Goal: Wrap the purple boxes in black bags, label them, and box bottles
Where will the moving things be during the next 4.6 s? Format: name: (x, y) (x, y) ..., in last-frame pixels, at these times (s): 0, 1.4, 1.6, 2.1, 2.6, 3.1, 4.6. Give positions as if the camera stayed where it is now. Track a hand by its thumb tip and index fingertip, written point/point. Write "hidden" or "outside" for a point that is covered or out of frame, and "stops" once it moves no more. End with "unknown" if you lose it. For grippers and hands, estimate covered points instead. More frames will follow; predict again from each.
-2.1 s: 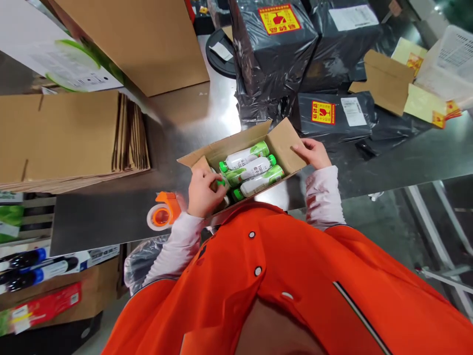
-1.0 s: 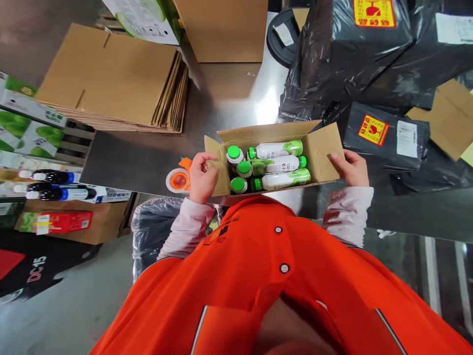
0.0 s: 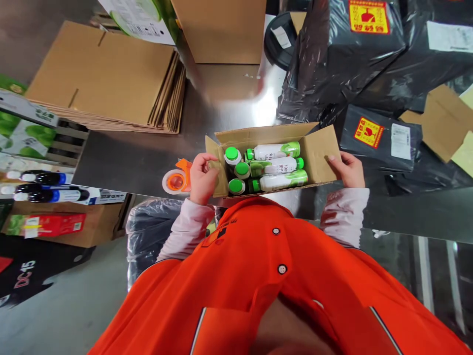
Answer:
large cardboard box with bottles: (220, 30) (220, 30) (220, 30) (220, 30) (220, 30) (220, 30) (203, 56)
left hand: (215, 172)/(215, 162) (216, 170)/(213, 161) (217, 171)/(218, 161) (249, 168)/(249, 153) (215, 180)/(213, 167) (216, 176)/(209, 167) (212, 111)/(217, 104)
right hand: (327, 157)/(327, 155) (326, 157)/(327, 155) (326, 157)/(326, 155) (326, 154)/(323, 154) (330, 154)/(327, 153) (325, 156)/(324, 158) (340, 148)/(334, 144)

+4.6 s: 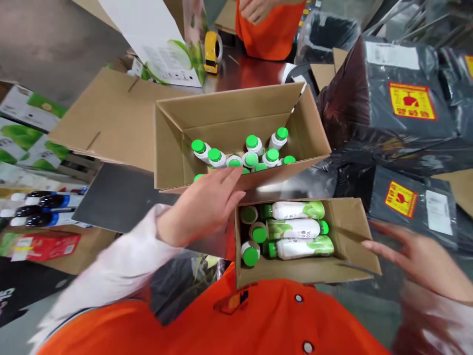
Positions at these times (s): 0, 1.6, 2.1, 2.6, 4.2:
large cardboard box with bottles: (240, 138) (231, 133) stops
white bottle with green cap: (254, 146) hidden (231, 145) (231, 147) (246, 142)
left hand: (241, 190)/(245, 173) (219, 148)/(219, 150) (218, 143)/(217, 142) (216, 141)/(212, 141) (217, 146)/(203, 144)
right hand: (382, 234)/(371, 221) (237, 147)/(236, 150) (233, 146)/(230, 143) (233, 142)/(229, 142) (269, 168)/(265, 163)

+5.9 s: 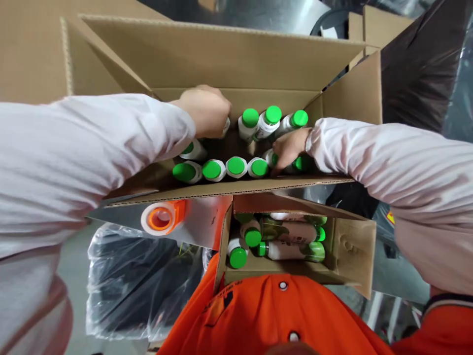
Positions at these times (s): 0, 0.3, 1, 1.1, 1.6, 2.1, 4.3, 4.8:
white bottle with green cap: (271, 158) (278, 151) (278, 151) (278, 151) (278, 151) (271, 150) hidden hidden
left hand: (219, 125)/(218, 117) (227, 130)/(227, 117) (230, 132)/(226, 114) (229, 130)/(226, 113) (229, 109)/(213, 90) (256, 141)/(245, 138) (226, 171)/(249, 167) unknown
right hand: (272, 176)/(282, 160) (302, 150)/(300, 143) (291, 115)/(290, 117) (292, 112)/(290, 115) (292, 97)/(294, 93) (285, 156)/(272, 154) (279, 175)/(250, 168) (279, 168)/(254, 162)

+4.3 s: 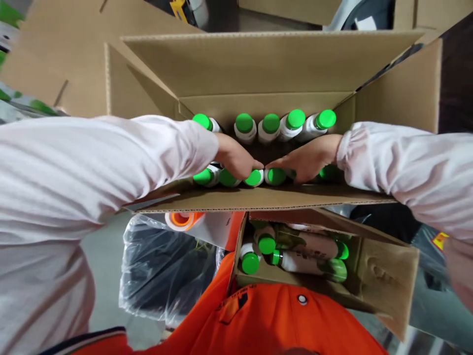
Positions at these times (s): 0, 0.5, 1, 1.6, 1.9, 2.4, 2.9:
large cardboard box with bottles: (266, 126) (266, 126) (266, 126) (263, 134) (270, 137) (270, 143) (266, 143)
right hand: (298, 182)/(267, 172) (299, 175)/(271, 166) (298, 161)/(271, 145) (376, 124)/(416, 70) (386, 123)/(390, 94) (389, 121)/(390, 95) (384, 120)/(387, 97)

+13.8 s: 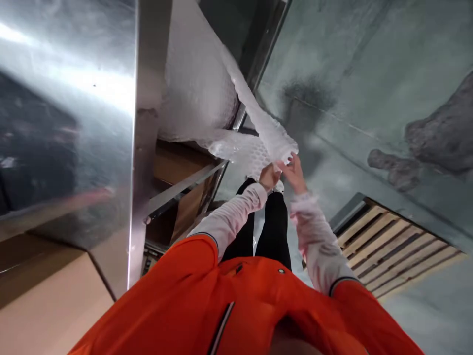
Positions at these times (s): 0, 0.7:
bubble wrap sheet: (255, 143) (238, 197)
right hand: (277, 163)/(284, 155) (247, 191)/(239, 181)

